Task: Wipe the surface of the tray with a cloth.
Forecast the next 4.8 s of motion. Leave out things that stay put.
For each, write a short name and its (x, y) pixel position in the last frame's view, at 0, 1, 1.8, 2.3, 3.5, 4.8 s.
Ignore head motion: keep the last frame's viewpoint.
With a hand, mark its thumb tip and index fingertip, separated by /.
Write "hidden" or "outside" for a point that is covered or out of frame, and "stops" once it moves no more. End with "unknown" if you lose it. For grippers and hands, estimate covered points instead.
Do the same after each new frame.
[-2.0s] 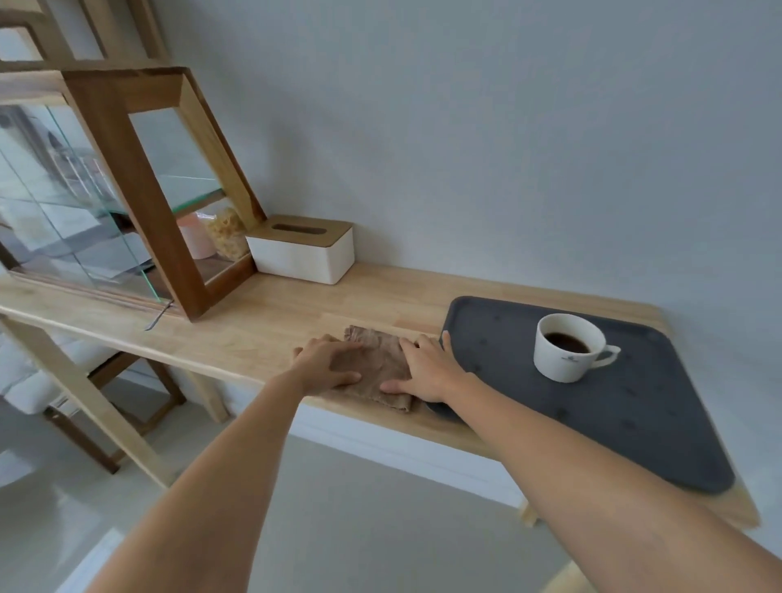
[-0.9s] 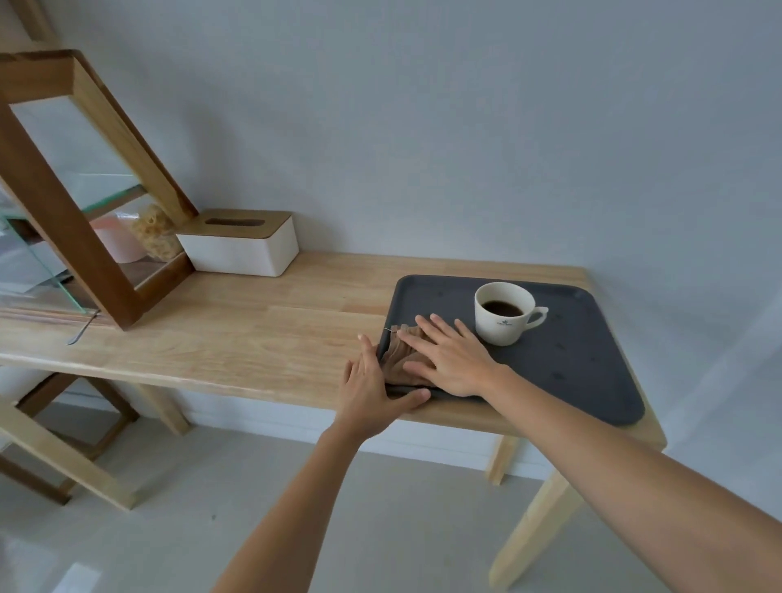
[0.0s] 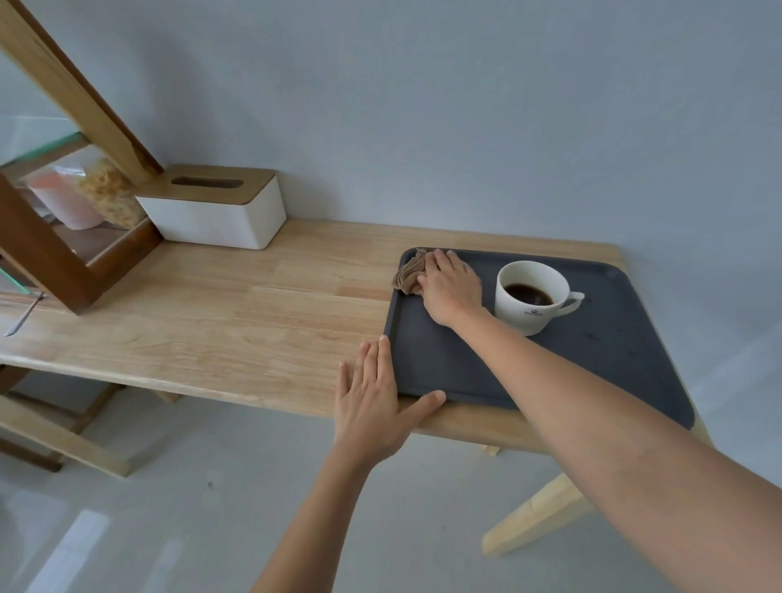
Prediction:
brown cloth: (413, 273) (567, 386) (417, 298) (419, 299) (598, 397) (598, 397)
white coffee cup: (530, 297) (530, 297) (530, 297) (530, 297) (530, 297) (439, 255)
left hand: (438, 386)/(380, 331) (439, 392)/(380, 336) (438, 386)/(379, 331) (438, 386)/(379, 332) (503, 344)/(447, 286) (440, 269)/(415, 243)
right hand: (421, 275)/(431, 254) (598, 387)/(554, 373) (414, 293)/(426, 270) (423, 297)/(435, 276) (575, 331)/(585, 281) (456, 274)/(459, 236)

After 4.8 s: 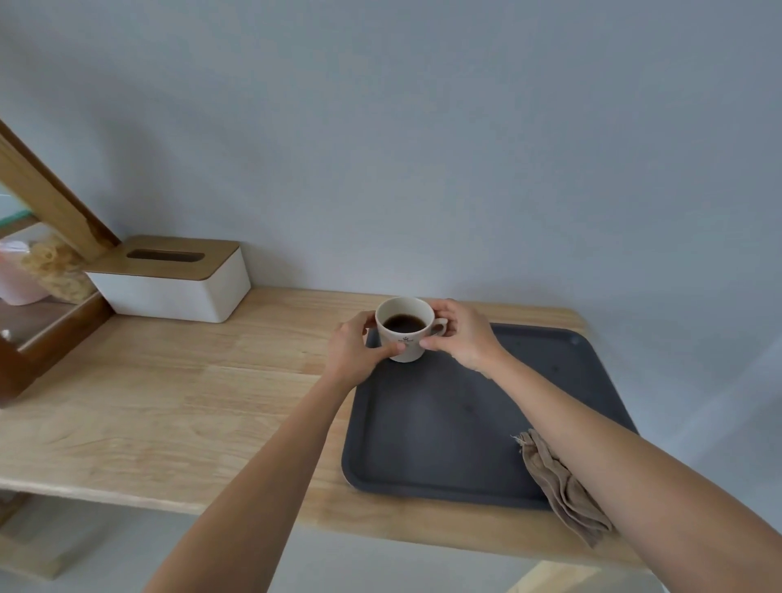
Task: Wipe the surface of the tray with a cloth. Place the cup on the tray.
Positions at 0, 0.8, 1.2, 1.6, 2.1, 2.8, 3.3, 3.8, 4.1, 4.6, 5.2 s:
brown cloth: (565, 489) (534, 474) (457, 389) (511, 376) (525, 402) (550, 453) (568, 453) (601, 431) (454, 408) (258, 386) (273, 438)
left hand: (405, 345)/(381, 316) (434, 457)/(399, 408) (447, 464)/(400, 407) (476, 492)/(400, 408) (476, 496)/(403, 407) (479, 496)/(402, 408) (521, 463)/(476, 388) (581, 443)/(550, 403) (427, 384)/(408, 367) (228, 412)/(228, 392) (279, 418)/(275, 360)
right hand: (422, 349)/(424, 309) (532, 478)/(504, 430) (449, 377)/(439, 351) (511, 364)/(506, 342) (526, 391)/(516, 362) (540, 453)/(527, 408) (602, 455)/(619, 466) (628, 403)/(612, 367) (498, 379)/(492, 355) (289, 423)/(295, 402) (335, 394)/(346, 360)

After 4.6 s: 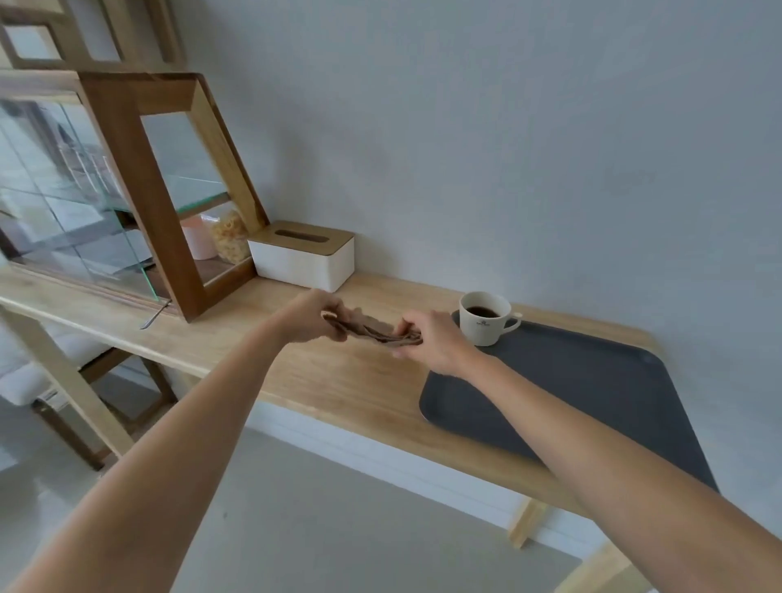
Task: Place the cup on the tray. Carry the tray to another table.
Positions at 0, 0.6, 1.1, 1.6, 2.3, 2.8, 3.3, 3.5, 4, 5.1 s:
brown cloth: (371, 328) (372, 373) (372, 373) (372, 373) (372, 373) (372, 373) (372, 373) (372, 373) hidden hidden
white coffee cup: (484, 318) (484, 318) (482, 318) (517, 328) (557, 369) (552, 369) (603, 385) (693, 416) outside hidden
dark gray tray: (562, 401) (562, 401) (562, 401) (562, 401) (562, 401) (546, 397) (584, 420) (662, 451) outside hidden
left hand: (345, 344)/(348, 330) (376, 362)/(376, 321) (469, 339)/(461, 311) (508, 345)/(496, 317) (551, 392)/(532, 354) (458, 352)/(446, 339) (492, 342)/(488, 340) (558, 354)/(556, 348) outside unknown
right hand: (391, 357)/(396, 344) (424, 347)/(433, 328) (492, 333)/(507, 306) (529, 346)/(541, 319) (571, 394)/(583, 365) (669, 418)/(670, 402) (760, 475)/(755, 437) outside unknown

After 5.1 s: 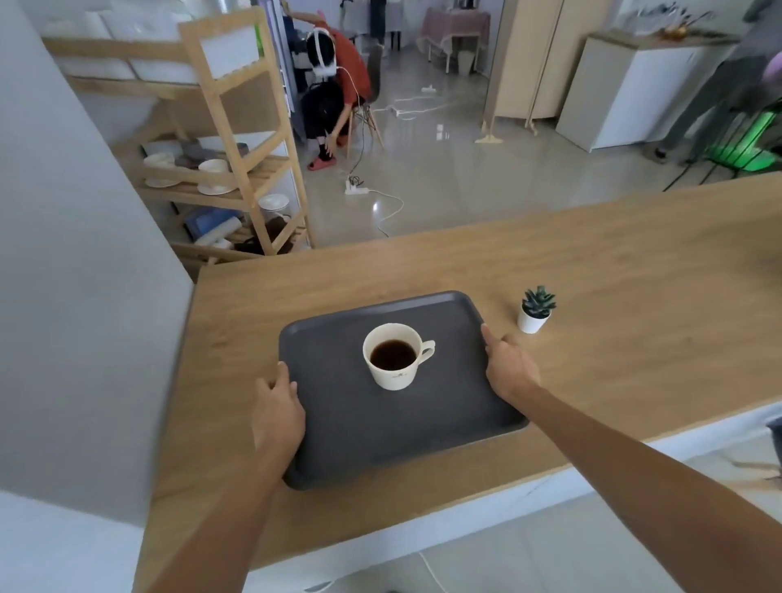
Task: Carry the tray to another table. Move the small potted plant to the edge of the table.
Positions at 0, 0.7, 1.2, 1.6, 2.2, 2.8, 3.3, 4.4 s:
white coffee cup: (393, 356) (391, 329) stops
dark gray tray: (395, 384) (391, 356) (381, 360) stops
small succulent in white pot: (535, 311) (535, 311) (535, 311) (535, 311) (502, 260) (264, 250) (217, 259) (254, 272)
left hand: (289, 382)/(279, 362) (302, 353)/(292, 338) (301, 356)/(288, 340) (489, 302)/(491, 288) (488, 252)/(499, 254) (246, 247)/(258, 250) (203, 258)/(216, 263) (393, 397)/(376, 377)
right hand: (497, 355)/(485, 322) (479, 327)/(472, 305) (483, 330)/(480, 311) (561, 336)/(551, 331) (523, 266)/(508, 262) (286, 248)/(276, 250) (235, 262)/(231, 259) (484, 355)/(478, 340)

